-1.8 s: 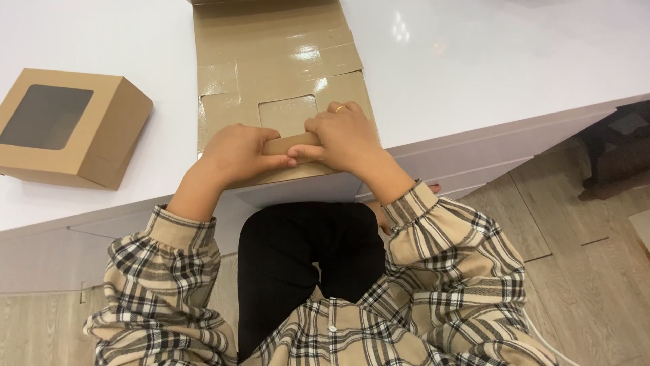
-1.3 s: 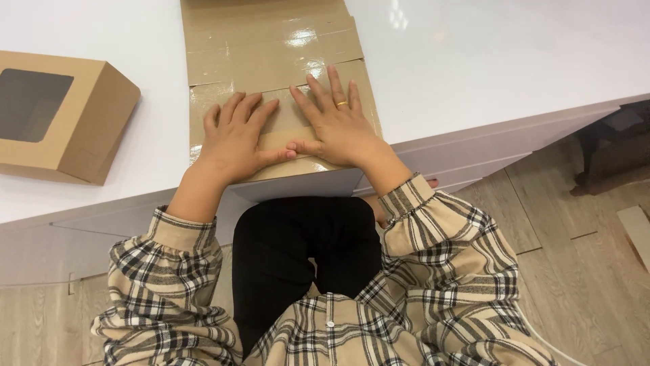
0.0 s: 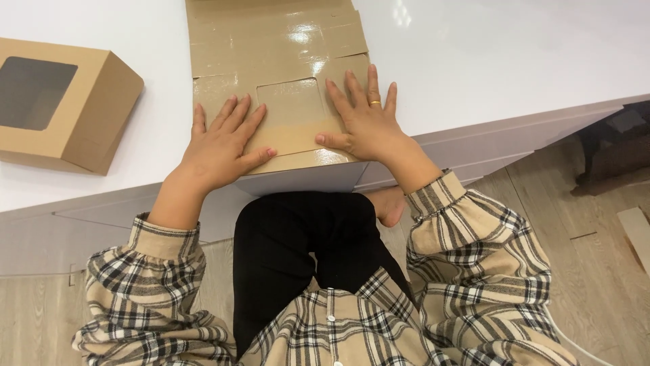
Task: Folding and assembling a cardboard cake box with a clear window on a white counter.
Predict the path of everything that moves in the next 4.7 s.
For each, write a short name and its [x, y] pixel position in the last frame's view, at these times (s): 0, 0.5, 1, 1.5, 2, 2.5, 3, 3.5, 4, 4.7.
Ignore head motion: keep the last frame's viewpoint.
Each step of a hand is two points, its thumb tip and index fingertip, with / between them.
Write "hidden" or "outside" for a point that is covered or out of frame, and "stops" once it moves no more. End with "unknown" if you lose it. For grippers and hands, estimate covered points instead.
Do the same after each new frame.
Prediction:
unassembled brown cardboard cake box with clear window: [279, 65] [281, 63] [279, 68] [282, 66] [280, 69] [281, 66] [281, 65] [281, 64] [281, 66] [290, 52]
left hand: [274, 149]/[263, 106] [279, 150]/[264, 104] [316, 142]/[278, 93] [316, 141]/[291, 97] [296, 132]/[295, 102] [299, 132]/[290, 103] [304, 135]/[292, 103] [312, 140]/[293, 103] [313, 144]/[305, 108] [293, 95]/[277, 106]
right hand: [314, 139]/[328, 81] [323, 138]/[339, 81] [317, 143]/[335, 80] [312, 148]/[331, 76] [316, 137]/[339, 69] [324, 119]/[341, 75] [326, 117]/[339, 78] [326, 116]/[339, 80] [327, 117]/[341, 77] [420, 64]/[402, 47]

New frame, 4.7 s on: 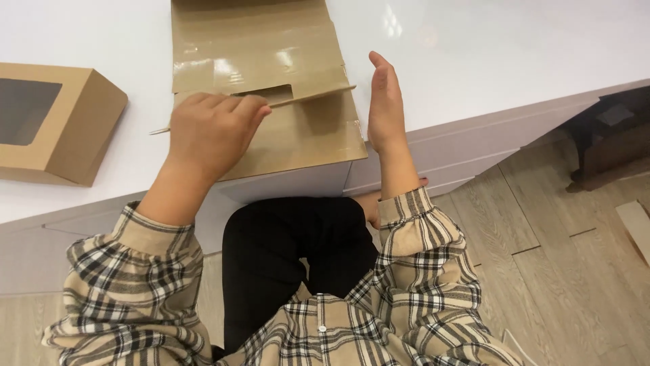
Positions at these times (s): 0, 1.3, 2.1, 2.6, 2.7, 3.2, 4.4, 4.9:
unassembled brown cardboard cake box with clear window: [259, 63] [249, 70] [257, 84] stops
left hand: [265, 104]/[251, 115] [211, 99]/[122, 57] [233, 117]/[195, 78] [266, 124]/[230, 90] [268, 124]/[231, 89] [256, 124]/[233, 83] [243, 125]/[222, 93] [240, 124]/[222, 94]
right hand: [382, 68]/[370, 54] [321, 98]/[326, 85] [317, 112]/[342, 63] [297, 130]/[321, 71] [295, 131]/[319, 68] [260, 129]/[276, 72] [259, 125]/[282, 70] [259, 123]/[282, 74]

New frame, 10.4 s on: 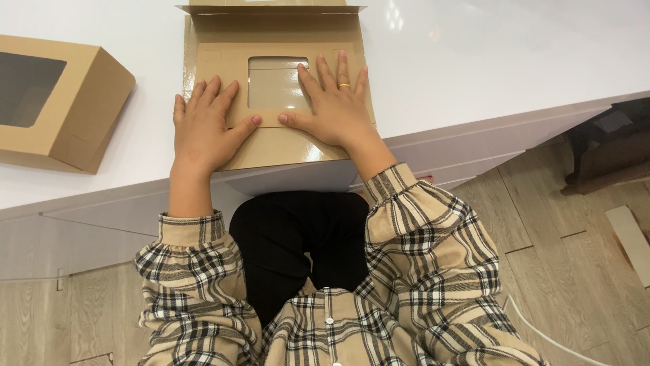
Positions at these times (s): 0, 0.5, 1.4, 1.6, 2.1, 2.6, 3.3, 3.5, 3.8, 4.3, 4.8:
left hand: [258, 116]/[236, 84] [258, 115]/[236, 84] [257, 115]/[236, 85] [258, 117]/[235, 85] [246, 97]/[183, 64] [239, 100]/[185, 64] [242, 102]/[183, 63] [238, 102]/[182, 64] [222, 97]/[172, 60] [209, 95]/[178, 71] [206, 95]/[181, 80]

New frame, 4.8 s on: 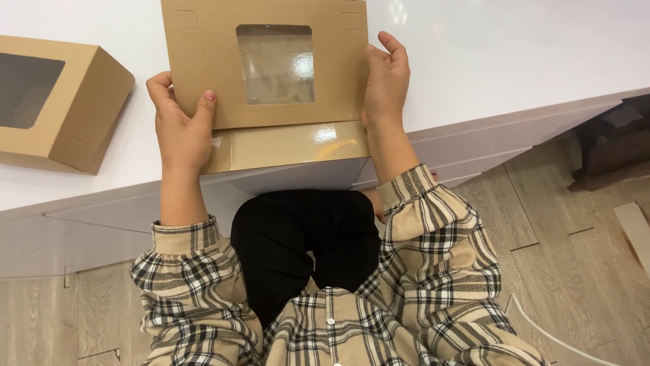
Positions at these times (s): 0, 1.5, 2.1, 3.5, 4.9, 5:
unassembled brown cardboard cake box with clear window: [271, 63] [273, 70] [275, 70] [275, 73] [291, 94] [292, 94]
left hand: [206, 95]/[180, 81] [169, 89]/[197, 80] [162, 82]/[202, 82] [170, 85]/[200, 80] [264, 123]/[238, 86] [257, 133]/[238, 89]
right hand: [371, 47]/[378, 35] [417, 44]/[373, 66] [413, 42]/[376, 68] [422, 44]/[379, 62] [439, 54]/[396, 48] [440, 54]/[395, 64]

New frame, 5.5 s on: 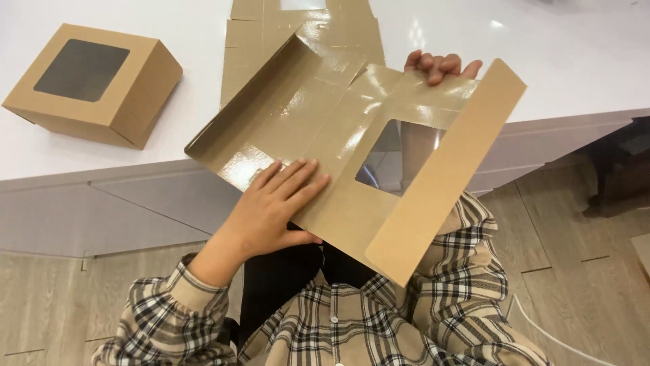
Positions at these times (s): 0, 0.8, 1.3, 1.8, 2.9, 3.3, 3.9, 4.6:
unassembled brown cardboard cake box with clear window: [340, 153] [369, 140] [320, 112] [290, 122] [302, 80] [307, 75] [311, 72] [309, 69]
left hand: [321, 251]/[328, 175] [371, 248]/[375, 183] [290, 167]/[273, 117] [222, 180]/[210, 148] [260, 163]/[263, 142] [266, 159]/[263, 136] [266, 114]/[210, 71] [290, 120]/[274, 89]
right hand: [483, 67]/[446, 68] [458, 125]/[414, 107] [415, 113]/[402, 92] [285, 237]/[299, 144] [427, 77]/[415, 60] [458, 57]/[445, 50] stops

